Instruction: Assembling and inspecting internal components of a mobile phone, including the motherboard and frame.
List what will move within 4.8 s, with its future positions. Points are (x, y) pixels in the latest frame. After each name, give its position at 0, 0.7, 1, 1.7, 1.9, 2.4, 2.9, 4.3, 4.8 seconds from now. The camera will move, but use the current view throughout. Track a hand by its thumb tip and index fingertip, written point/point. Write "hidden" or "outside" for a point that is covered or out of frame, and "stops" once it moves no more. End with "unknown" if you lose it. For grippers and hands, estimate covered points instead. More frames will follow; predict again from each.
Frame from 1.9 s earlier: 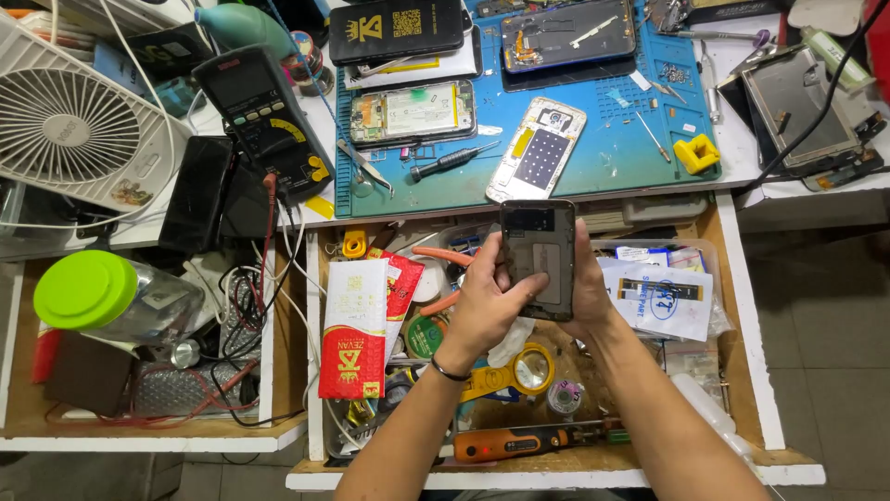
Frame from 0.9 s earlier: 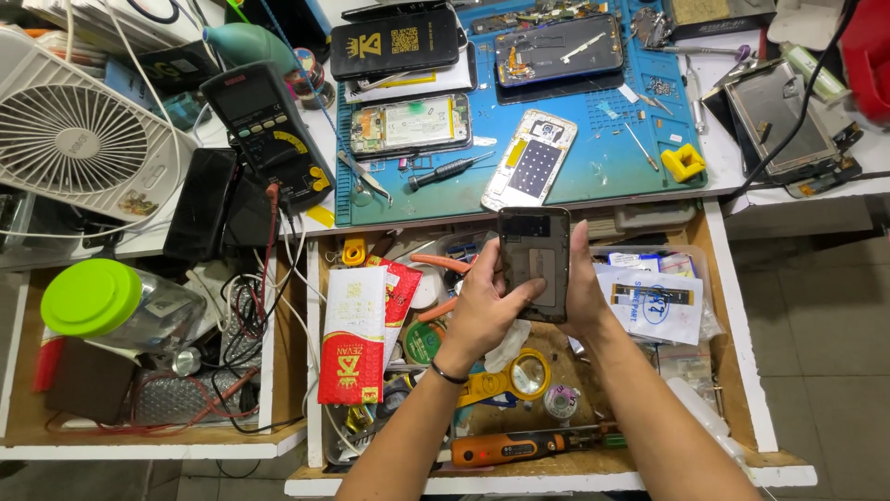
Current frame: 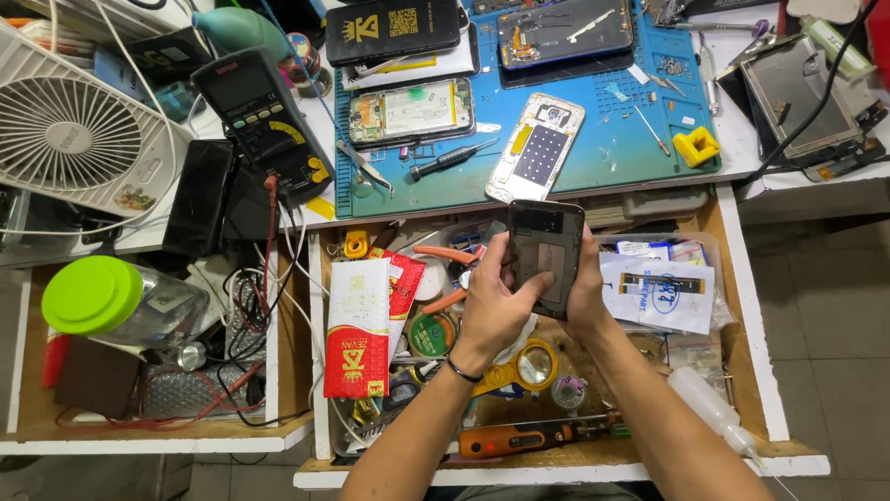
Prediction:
phone chassis with blue motherboard: (544, 259) (554, 249) (554, 247) (551, 246) (550, 247) (544, 249) (536, 253) (548, 236) (523, 227)
left hand: (558, 275)/(538, 236) (555, 284)/(529, 222) (558, 283)/(535, 226) (561, 280)/(535, 226) (561, 280)/(535, 229) (559, 282)/(530, 235) (556, 273)/(528, 228) (573, 289)/(516, 214) (506, 241)/(523, 235)
right hand: (587, 228)/(532, 221) (586, 213)/(531, 231) (590, 215)/(531, 222) (584, 217)/(530, 222) (580, 219)/(527, 221) (583, 212)/(519, 218) (567, 215)/(504, 225) (558, 214)/(529, 206) (557, 226)/(545, 199)

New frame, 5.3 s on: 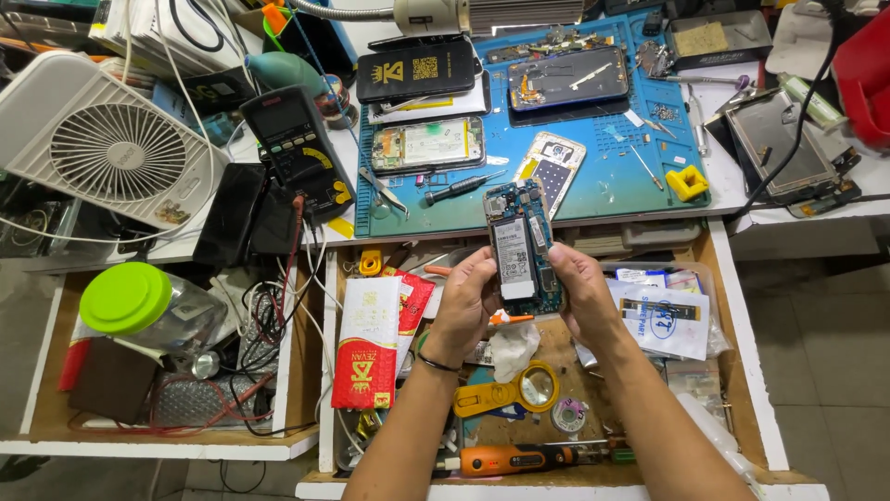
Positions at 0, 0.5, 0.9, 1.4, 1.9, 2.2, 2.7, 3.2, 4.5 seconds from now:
phone chassis with blue motherboard: (523, 248) (533, 250) (534, 249) (525, 253) (534, 250) (538, 251) (539, 248) (546, 247) (513, 262)
white-labelled phone battery: (513, 259) (525, 257) (526, 258) (510, 253) (522, 253) (527, 253) (519, 253) (481, 236) (475, 255)
left hand: (496, 260)/(513, 249) (506, 273)/(536, 252) (514, 294)/(531, 248) (502, 272)/(513, 245) (510, 276)/(520, 255) (512, 270)/(518, 252) (506, 264)/(509, 254) (471, 256)/(458, 230) (466, 256)/(474, 208)
right hand: (546, 250)/(522, 239) (540, 255)/(532, 238) (542, 254)/(534, 239) (529, 255)/(525, 250) (540, 244)/(534, 239) (540, 241)/(536, 236) (537, 244)/(534, 243) (551, 241)/(545, 233) (515, 260)/(508, 253)

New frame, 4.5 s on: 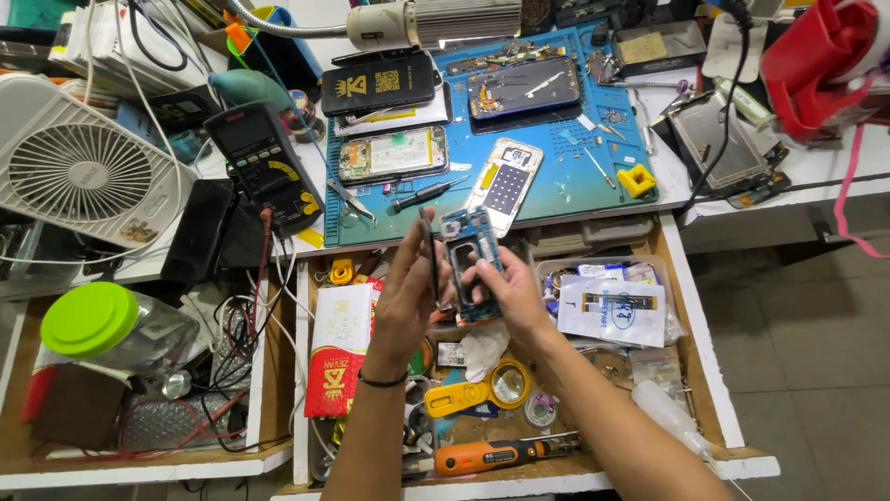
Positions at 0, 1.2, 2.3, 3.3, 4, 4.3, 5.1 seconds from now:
phone chassis with blue motherboard: (476, 264) (498, 256) (502, 276) (568, 244) (566, 242) (561, 244) (491, 284)
white-labelled phone battery: (431, 257) (569, 202) stops
left hand: (422, 259)/(429, 213) (415, 265)/(424, 247) (473, 288)/(482, 284) (443, 288)/(459, 277) (480, 251)/(471, 213) (503, 235)/(492, 208) (427, 198)/(421, 188)
right hand: (477, 262)/(471, 256) (532, 236)/(492, 244) (560, 242)/(473, 237) (620, 228)/(546, 202) (612, 223)/(545, 209) (608, 224)/(540, 210) (515, 247)/(458, 267)

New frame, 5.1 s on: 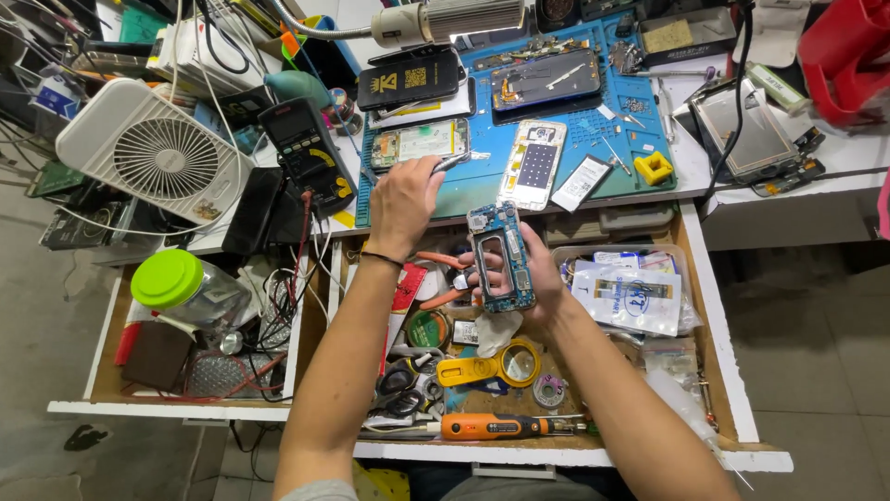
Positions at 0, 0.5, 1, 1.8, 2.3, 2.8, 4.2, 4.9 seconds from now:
small black precision screwdriver: (449, 163) (416, 183) (425, 191) (402, 211) (450, 221) (451, 223) hidden hidden
left hand: (443, 175)/(438, 167) (431, 190)/(426, 184) (439, 189)/(442, 183) (412, 210)/(362, 198) (463, 229)/(445, 203) (464, 227)/(449, 203) (483, 218)/(484, 208) (484, 223)/(492, 210)
right hand: (524, 223)/(471, 240) (515, 229)/(472, 249) (517, 228)/(474, 248) (515, 228)/(472, 245) (510, 236)/(473, 243) stops

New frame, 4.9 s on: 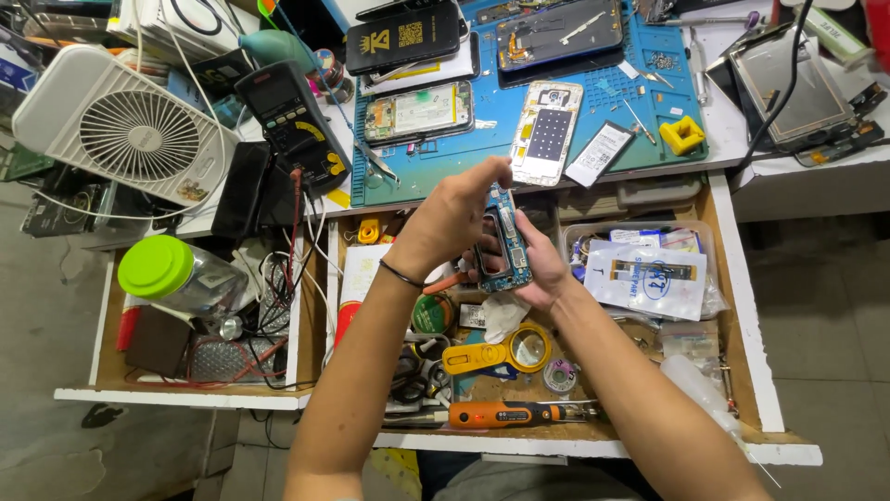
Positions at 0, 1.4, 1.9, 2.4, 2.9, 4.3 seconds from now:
left hand: (490, 203)/(499, 188) (491, 177)/(476, 167) (498, 184)/(480, 171) (490, 189)/(479, 168) (485, 184)/(481, 161) (435, 165)/(417, 156)

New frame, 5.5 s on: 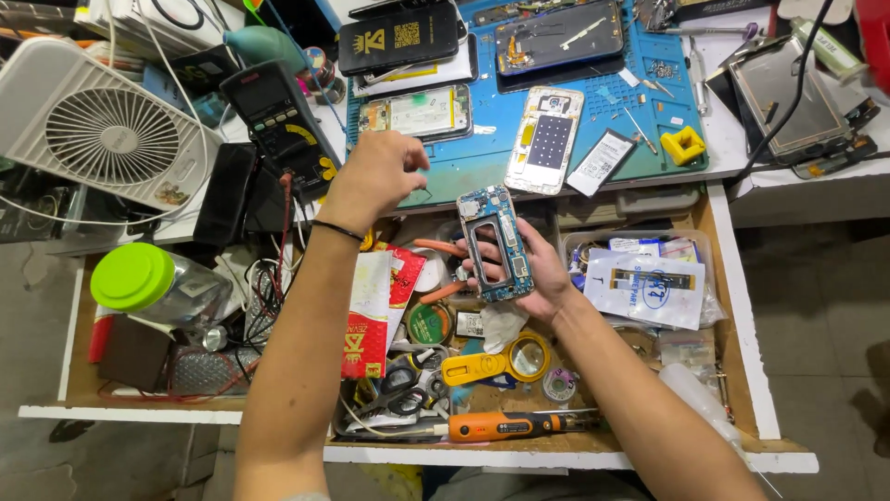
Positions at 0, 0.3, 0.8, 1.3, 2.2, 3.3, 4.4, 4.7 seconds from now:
small black precision screwdriver: (414, 173) (411, 160) (462, 286) (476, 292) (484, 287) hidden hidden hidden
left hand: (420, 179)/(426, 172) (426, 164)/(409, 114) (487, 288)/(465, 261) (502, 291)/(485, 273) (510, 289)/(491, 283) (496, 296)/(501, 280) (490, 303)/(503, 286) (498, 303)/(509, 286)
right hand: (520, 218)/(479, 228) (519, 217)/(474, 226) (523, 218)/(479, 223) (523, 218)/(480, 225) (522, 220)/(480, 225) (517, 220)/(476, 225) (496, 235)/(478, 228) (495, 236)/(476, 227)

